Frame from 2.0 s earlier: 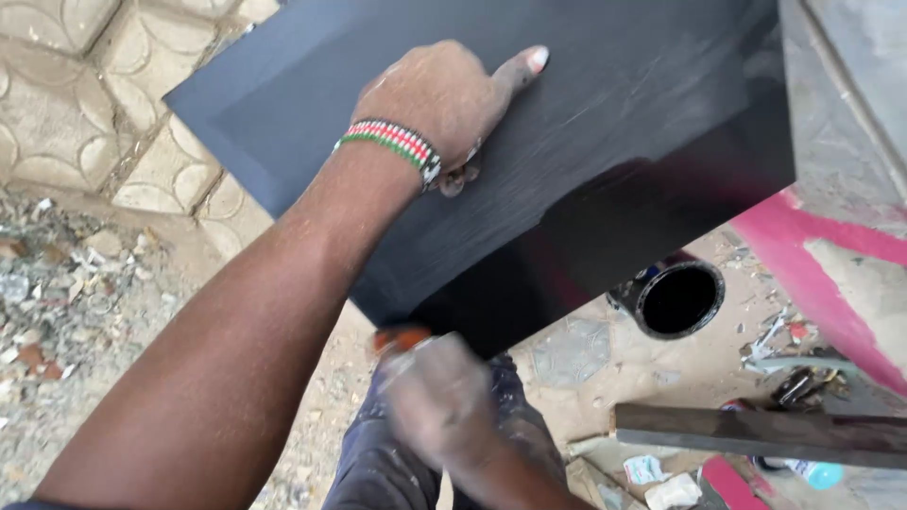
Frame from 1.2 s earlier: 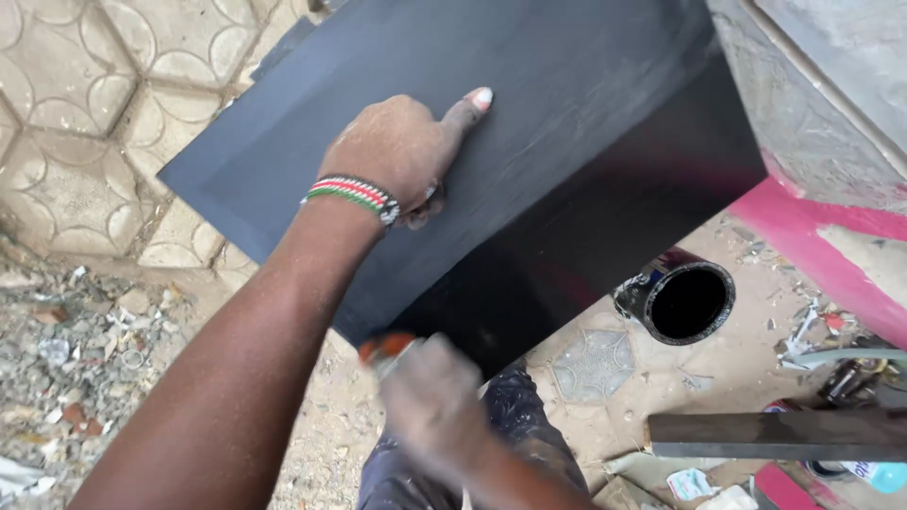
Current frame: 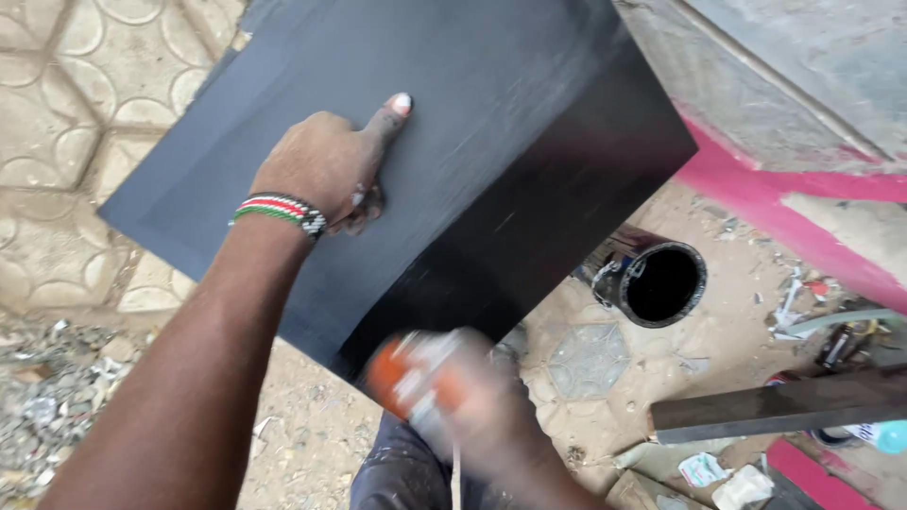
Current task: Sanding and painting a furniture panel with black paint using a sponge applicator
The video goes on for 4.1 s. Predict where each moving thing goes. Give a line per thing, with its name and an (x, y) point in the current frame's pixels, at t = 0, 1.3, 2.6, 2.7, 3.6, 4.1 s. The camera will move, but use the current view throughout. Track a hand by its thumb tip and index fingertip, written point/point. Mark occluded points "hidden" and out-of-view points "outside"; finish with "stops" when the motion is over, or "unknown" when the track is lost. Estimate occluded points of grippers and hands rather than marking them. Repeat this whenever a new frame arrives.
orange sponge applicator with black paint: (400, 371) (630, 279) (644, 297) (643, 299) (644, 301) (655, 303)
left hand: (406, 95)/(364, 209) (625, 345)/(603, 369) (617, 320)/(608, 315) (619, 316)/(608, 309) (618, 326)/(615, 314) (619, 333)/(621, 324)
right hand: (421, 384)/(411, 357) (629, 275)/(638, 279) (647, 289)/(648, 289) (646, 290)/(648, 289) (646, 289)/(644, 288) (658, 288)/(655, 298)

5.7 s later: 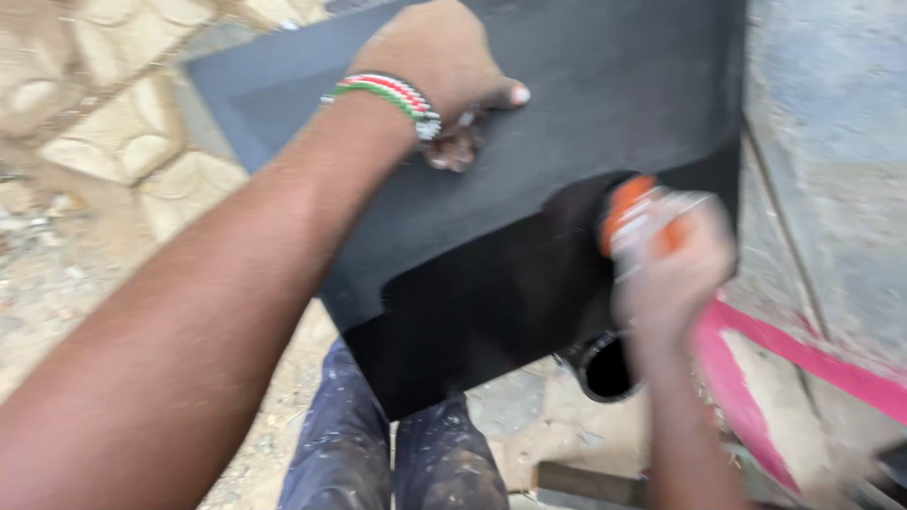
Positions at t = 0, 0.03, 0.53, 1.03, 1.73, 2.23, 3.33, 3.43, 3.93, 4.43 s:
orange sponge applicator with black paint: (628, 213) (561, 238) (787, 176) (401, 283) (331, 267) (534, 192) (308, 450) (417, 442) (593, 368) (559, 340)
left hand: (525, 104)/(462, 112) (525, 106)/(461, 102) (516, 105)/(470, 152) (523, 101)/(474, 140) (523, 106)/(464, 88) (492, 119)/(462, 84) (512, 107)/(474, 117) (550, 245)/(476, 281) (522, 436)/(526, 441) (546, 400)/(537, 393)
right hand: (631, 216)/(640, 234) (575, 235)/(586, 266) (800, 177)/(809, 156) (406, 267)/(414, 285) (320, 285)/(314, 293) (529, 175)/(534, 179) (333, 450)/(313, 424) (434, 448)/(425, 419) (596, 374)/(591, 361) (560, 324)/(567, 323)

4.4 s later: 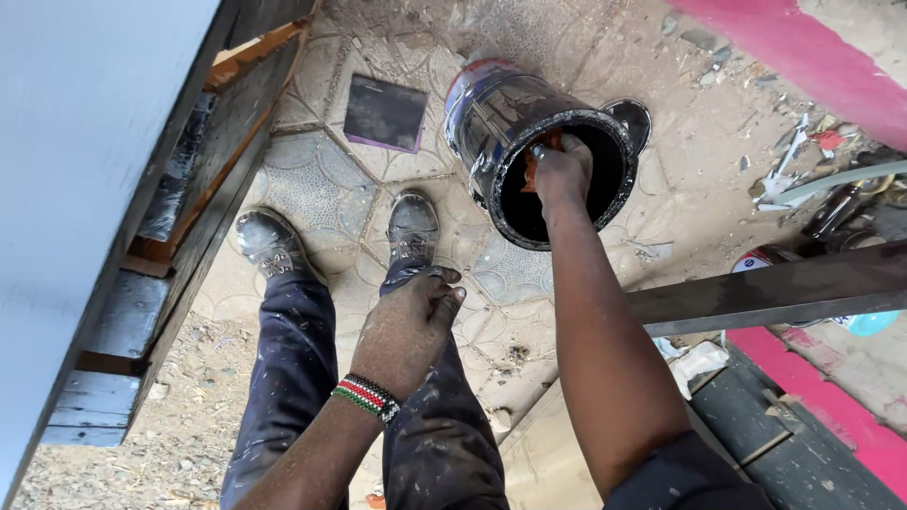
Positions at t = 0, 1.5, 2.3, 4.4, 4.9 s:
orange sponge applicator with black paint: (536, 163) (584, 216) outside outside outside
left hand: (455, 292)/(456, 280) (452, 351)/(465, 353) unknown
right hand: (523, 141)/(539, 132) (604, 158)/(571, 151) outside outside outside

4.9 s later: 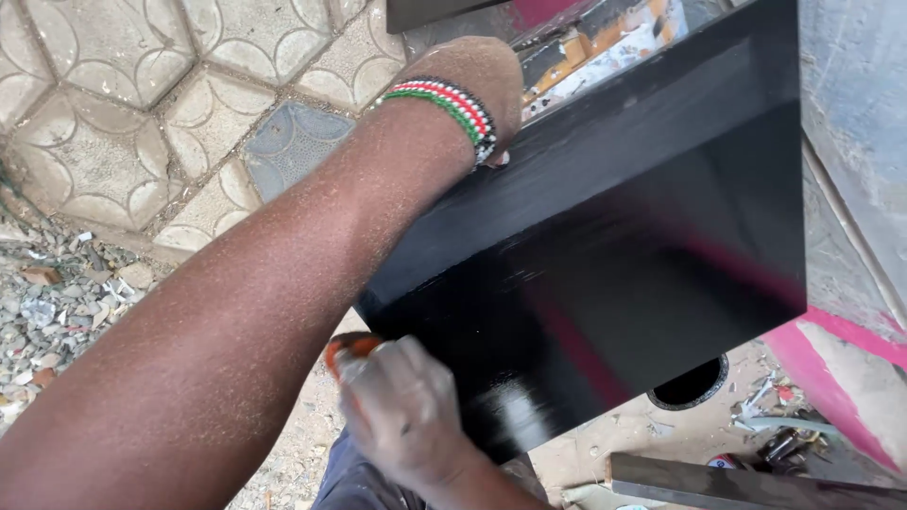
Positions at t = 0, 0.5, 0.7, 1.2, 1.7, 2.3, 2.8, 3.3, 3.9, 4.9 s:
orange sponge applicator with black paint: (353, 351) (751, 123) (369, 296) (622, 440) (650, 357) (619, 344) (665, 375) (660, 380) (665, 382) (735, 297)
left hand: (490, 163)/(481, 128) (495, 164)/(479, 119) (493, 154)/(484, 115) (585, 321)/(587, 319) (643, 435)/(629, 425) (637, 396)/(618, 375) (639, 386)/(629, 377) (630, 386)/(629, 379) (626, 383)/(631, 374) (573, 295)/(556, 323)
right hand: (340, 378)/(352, 375) (730, 115)/(738, 113) (361, 331)/(355, 347) (642, 455)/(643, 430) (650, 355)/(655, 358) (624, 327)/(627, 321) (673, 366)/(665, 369) (666, 368)/(661, 369) (673, 373)/(669, 372) (768, 298)/(758, 280)

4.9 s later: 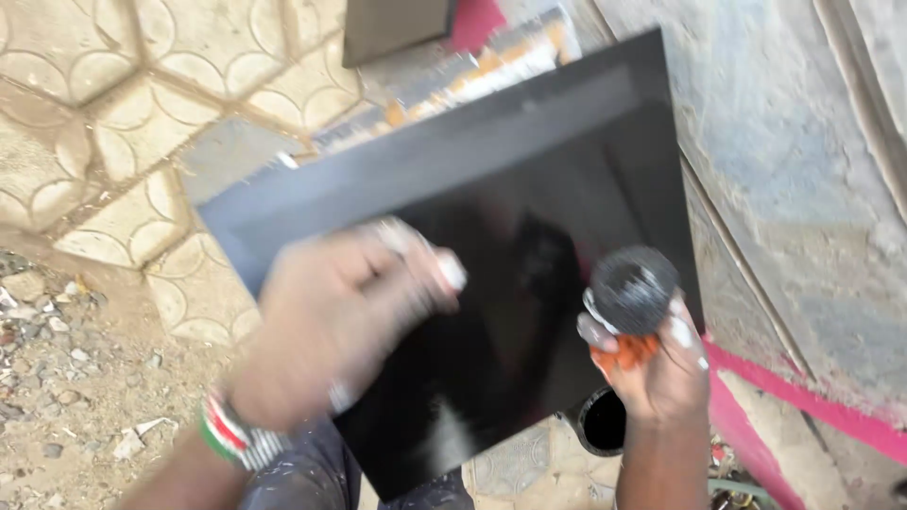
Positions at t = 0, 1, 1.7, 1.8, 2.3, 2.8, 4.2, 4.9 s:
orange sponge applicator with black paint: (631, 305) (652, 121) (505, 171) (638, 125) (249, 225) (580, 104) (275, 304) (389, 107)
left hand: (456, 267)/(443, 304) (430, 130)/(360, 102) (429, 129)/(364, 105) (430, 130)/(361, 100) (437, 131)/(373, 105) (429, 120)/(377, 116) outside/(236, 52) outside/(59, 160)
right hand: (657, 304)/(650, 289) (661, 113)/(661, 120) (511, 170)/(522, 202) (645, 121)/(650, 144) (248, 244)/(255, 251) (561, 108)/(566, 99) (304, 310)/(290, 289) (375, 100)/(394, 110)

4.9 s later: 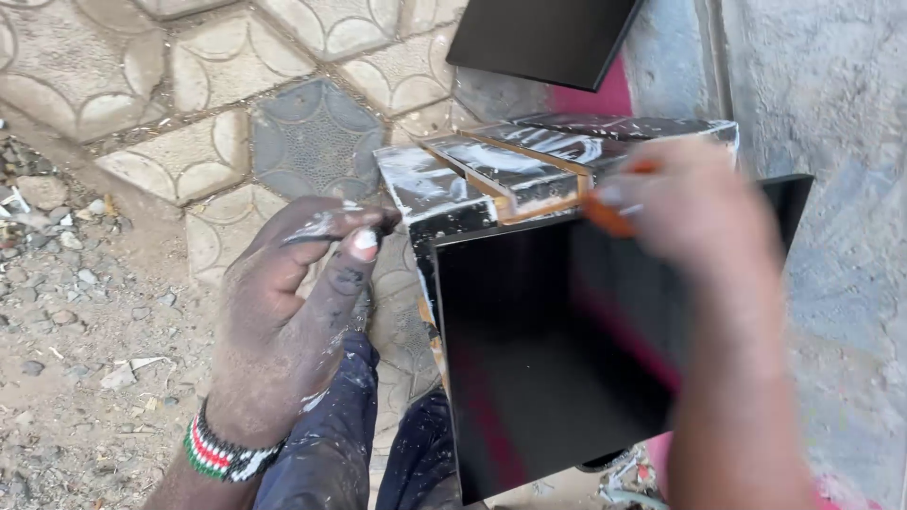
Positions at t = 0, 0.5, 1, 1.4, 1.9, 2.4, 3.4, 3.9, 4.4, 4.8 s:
orange sponge applicator with black paint: (609, 207) (453, 462) outside (599, 454) (546, 405) (557, 414) (574, 436) (601, 460) (651, 462) (630, 433)
left hand: (368, 236)/(391, 223) (395, 477)/(395, 447) outside (574, 502)/(569, 493) (562, 448)/(551, 426) (562, 435)/(555, 416) (561, 434)/(562, 423) (567, 434)/(569, 427) (530, 459)/(533, 429) (534, 466)/(532, 449)
right hand: (601, 198)/(610, 209) (464, 449)/(457, 425) outside/(621, 497) (603, 463)/(605, 445) (549, 391)/(553, 384) (571, 404)/(560, 403) (586, 432)/(574, 426) (615, 462)/(611, 453) (661, 467)/(663, 438) (640, 439)/(638, 436)

